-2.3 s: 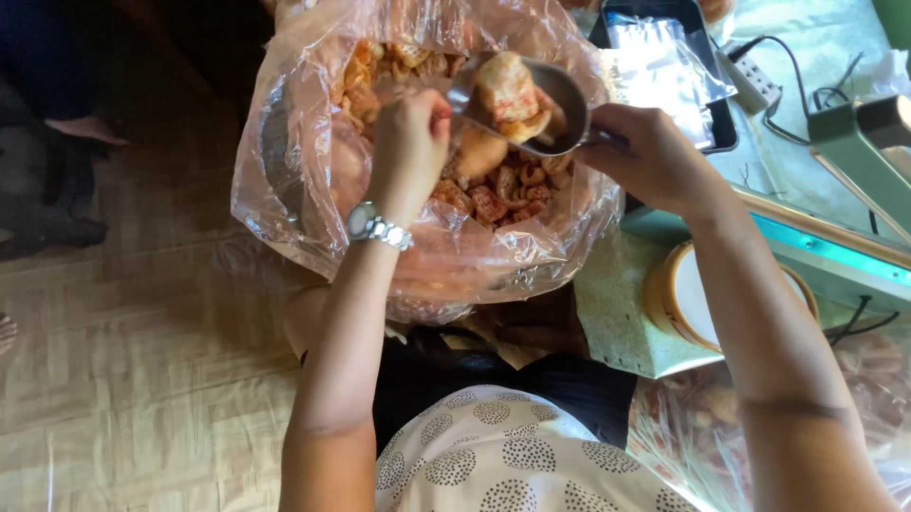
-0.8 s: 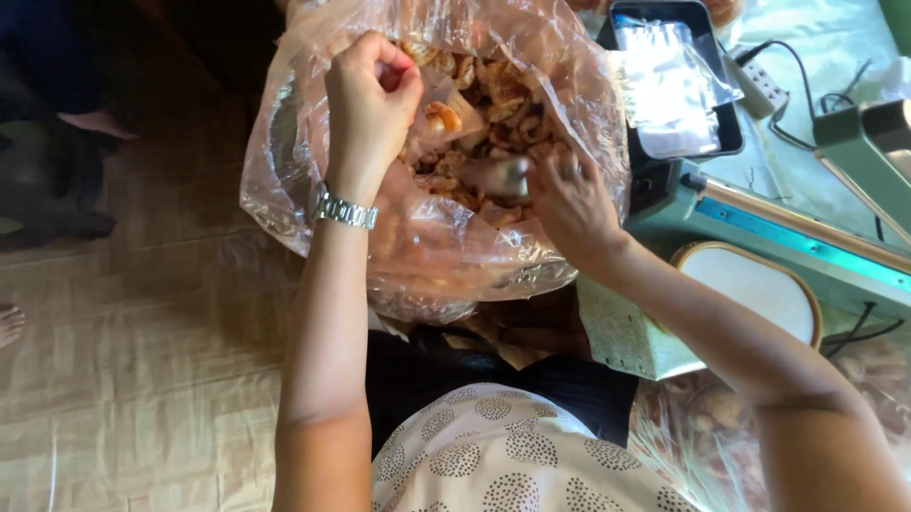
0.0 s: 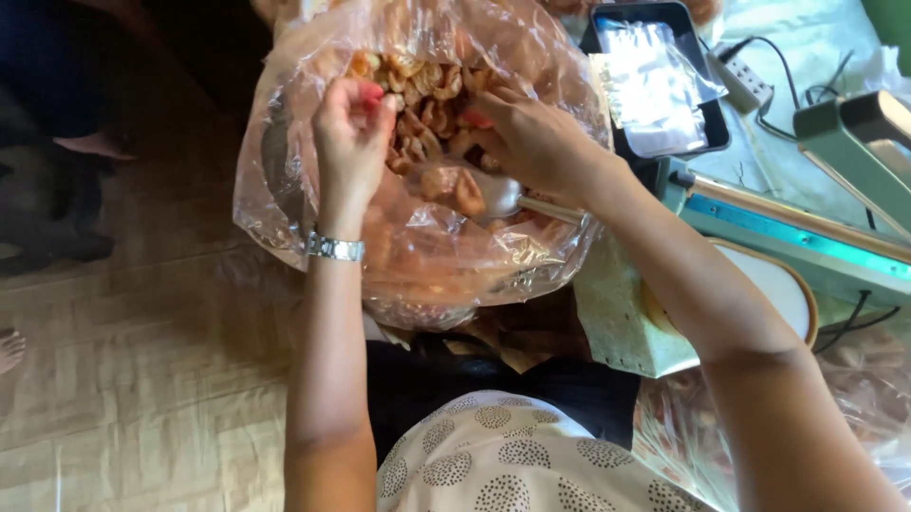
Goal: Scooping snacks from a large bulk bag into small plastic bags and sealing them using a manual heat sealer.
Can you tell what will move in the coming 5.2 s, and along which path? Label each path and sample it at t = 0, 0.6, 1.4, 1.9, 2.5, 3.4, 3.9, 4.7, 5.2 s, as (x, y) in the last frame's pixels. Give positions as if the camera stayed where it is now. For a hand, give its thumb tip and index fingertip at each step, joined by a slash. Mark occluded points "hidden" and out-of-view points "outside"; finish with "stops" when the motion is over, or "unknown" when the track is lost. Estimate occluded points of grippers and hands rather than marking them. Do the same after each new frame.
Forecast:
small clear plastic bag: (438, 174) (455, 180) (425, 115) (431, 111) (466, 108) (474, 101) (503, 101) (411, 89) (442, 112)
left hand: (395, 101)/(381, 93) (453, 155)/(438, 124) (455, 187)/(444, 108) (471, 178)/(460, 121) (471, 158)/(440, 90) (471, 175)/(492, 99) (495, 147)/(493, 153) (462, 145)/(431, 107) (379, 115)/(442, 85)
right hand: (478, 131)/(476, 116) (492, 171)/(501, 178) (487, 95)/(478, 119) (554, 151)/(550, 142) (510, 123)/(514, 113) (580, 22)/outside (493, 96)/(488, 31) (509, 154)/(511, 158) (538, 94)/(478, 78)

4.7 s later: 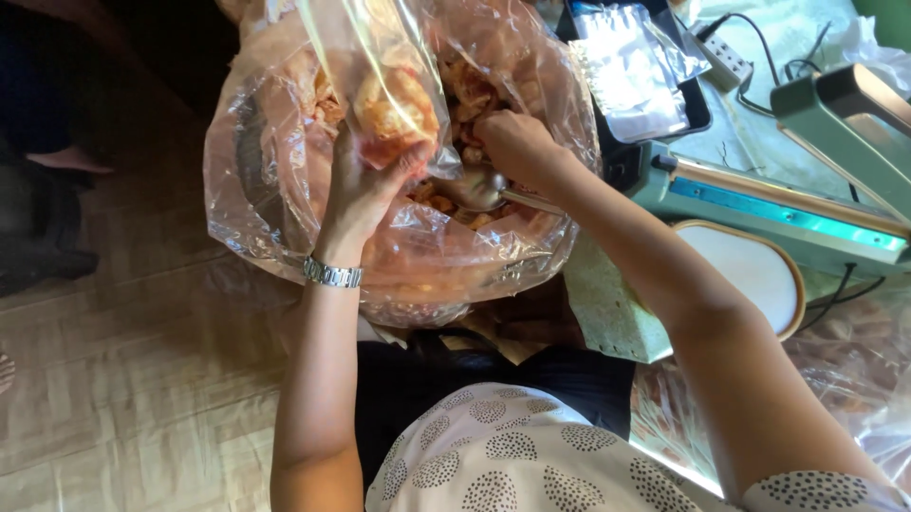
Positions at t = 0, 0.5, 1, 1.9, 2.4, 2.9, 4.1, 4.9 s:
small clear plastic bag: (384, 85) (410, 108) (474, 88) (806, 209) (822, 218) (826, 207) (734, 228) (749, 227)
green heat sealer lever arm: (857, 142) (857, 142) (857, 142) (857, 142) (857, 142) (857, 142) (857, 142) (836, 173)
left hand: (440, 141)/(407, 103) (353, 113)/(417, 80) (426, 126)/(445, 83) (744, 214)/(755, 182) (781, 218)/(799, 177) (819, 204)/(815, 191) (697, 176)/(701, 167) (723, 128)/(741, 136)
right hand: (492, 146)/(494, 151) (512, 86)/(452, 71) (490, 172)/(539, 69) (784, 262)/(796, 207) (847, 233)/(807, 197) (807, 208)/(808, 203) (766, 190)/(765, 198) (817, 27)/(798, 35)

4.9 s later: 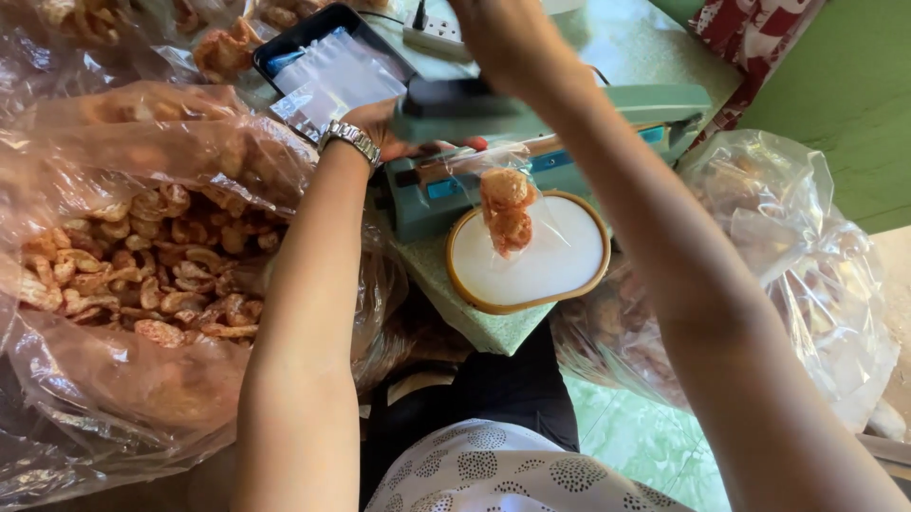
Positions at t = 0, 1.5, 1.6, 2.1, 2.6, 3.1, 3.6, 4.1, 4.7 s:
small clear plastic bag: (505, 203) (512, 195) (512, 195) (532, 196) (516, 190) (511, 191) (454, 209) hidden hidden
green heat sealer lever arm: (552, 110) (555, 114) (559, 112) (558, 113) (553, 78) stops
left hand: (445, 110)/(472, 102) (459, 42)/(427, 25) (459, 46)/(419, 23) (489, 44)/(447, 84) outside (462, 127)/(457, 135) (380, 126)/(341, 103) (53, 300)/outside (165, 285)/(134, 253)
right hand: outside (423, 43)/(417, 34) (448, 47)/(442, 41) (553, 155)/(533, 183) (527, 182)/(512, 185) (521, 177)/(515, 181) (468, 191)/(452, 186) (230, 98)/(217, 47) (326, 104)/(337, 104)

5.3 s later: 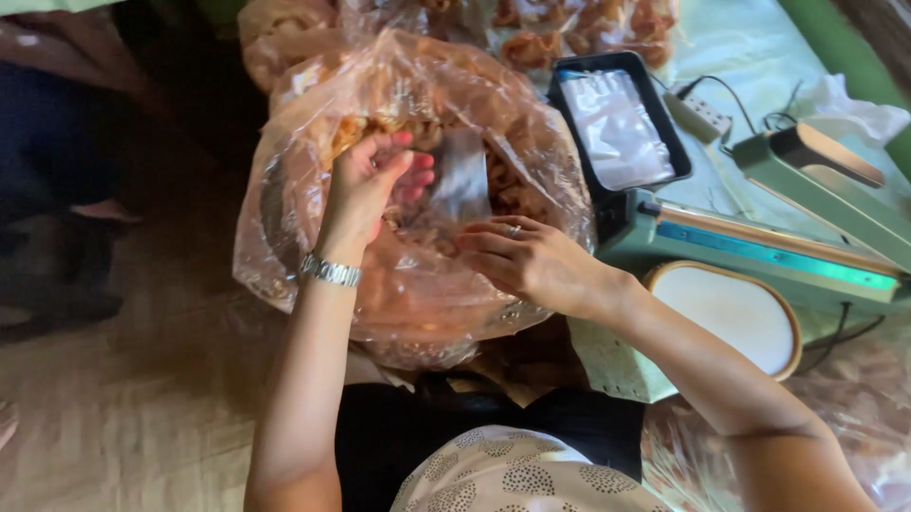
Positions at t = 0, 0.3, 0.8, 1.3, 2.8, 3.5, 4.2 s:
metal scoop: (487, 229) (487, 229) (477, 225) (454, 188) (440, 212) (462, 220) (462, 220)
small clear plastic bag: (455, 182) (416, 170) (330, 133) (338, 157) (358, 196) (437, 172) (453, 186)
left hand: (406, 154)/(407, 136) (377, 132)/(381, 126) (332, 145)/(318, 150) (314, 175)/(313, 170) (341, 196)/(350, 200) (446, 194)/(432, 194) (459, 210)/(447, 210)
right hand: (478, 259)/(473, 259) (501, 229)/(471, 210) (507, 239)/(517, 225) (489, 201)/(485, 193) (439, 204)/(440, 195) (456, 185)/(457, 142) (459, 207)/(457, 173)

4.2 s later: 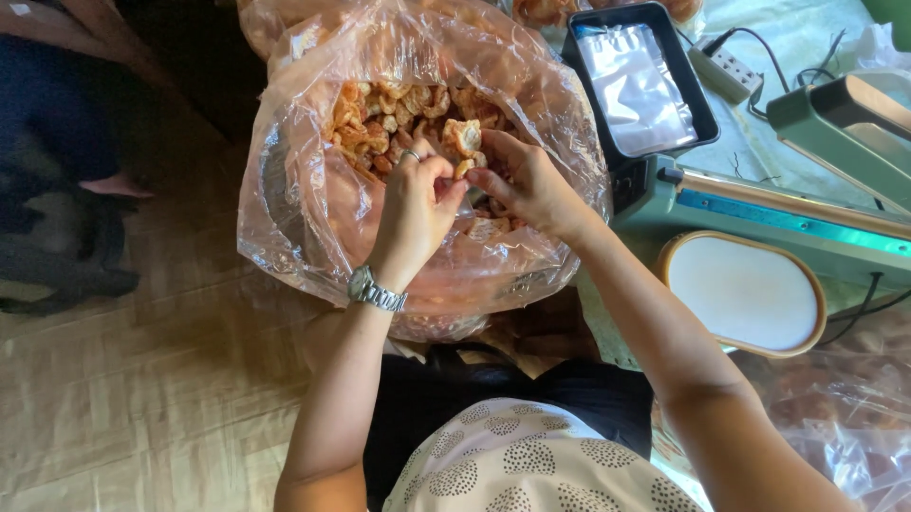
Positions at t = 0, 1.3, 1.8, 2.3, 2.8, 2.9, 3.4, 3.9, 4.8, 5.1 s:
metal scoop: (474, 199) (474, 199) (474, 199) (462, 180) (440, 186) (442, 196) (439, 208) (450, 223) (457, 153) (495, 150)
small clear plastic bag: (458, 159) (457, 163) (414, 142) (354, 153) (309, 173) (307, 175) (313, 165) (334, 156) (308, 149) (402, 141)
left hand: (466, 186)/(453, 185) (489, 167)/(471, 161) (454, 155)/(428, 146) (336, 158)/(346, 113) (306, 168)/(258, 149) (299, 172)/(273, 166) (296, 177)/(292, 161) (300, 177)/(286, 147) (323, 155)/(317, 152) (405, 151)/(403, 151)
right hand: (464, 182)/(462, 145) (476, 185)/(461, 165) (483, 169)/(483, 137) (511, 191)/(506, 184) (495, 180)/(485, 172) (493, 188)/(476, 175) (497, 209)/(477, 196) (490, 229)/(468, 227) (502, 187)/(491, 163) (556, 180)/(547, 156)

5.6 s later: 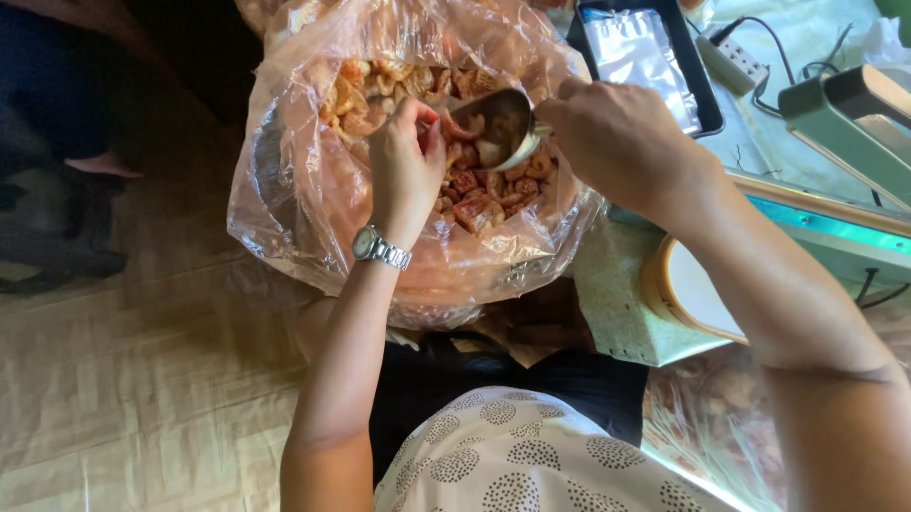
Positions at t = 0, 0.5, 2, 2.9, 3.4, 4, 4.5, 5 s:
metal scoop: (501, 128) (497, 138) (460, 182) stops
small clear plastic bag: (444, 142) (466, 142) (470, 110) (544, 121) (796, 195) (788, 223) (809, 242) (832, 230)
left hand: (439, 123)/(436, 122) (441, 126)/(443, 122) (354, 42)/(377, 19) (524, 211)/(571, 134) (764, 237)/(726, 128) (772, 229)/(769, 191) (787, 236)/(790, 189) (866, 203)/(849, 200)
right hand: (559, 123)/(556, 127) (555, 110)/(585, 119) (476, 64)/(488, 68) (555, 74)/outside (707, 240)/(899, 190) (819, 257)/(791, 221) (872, 265)/(821, 220) (857, 212)/(857, 204)

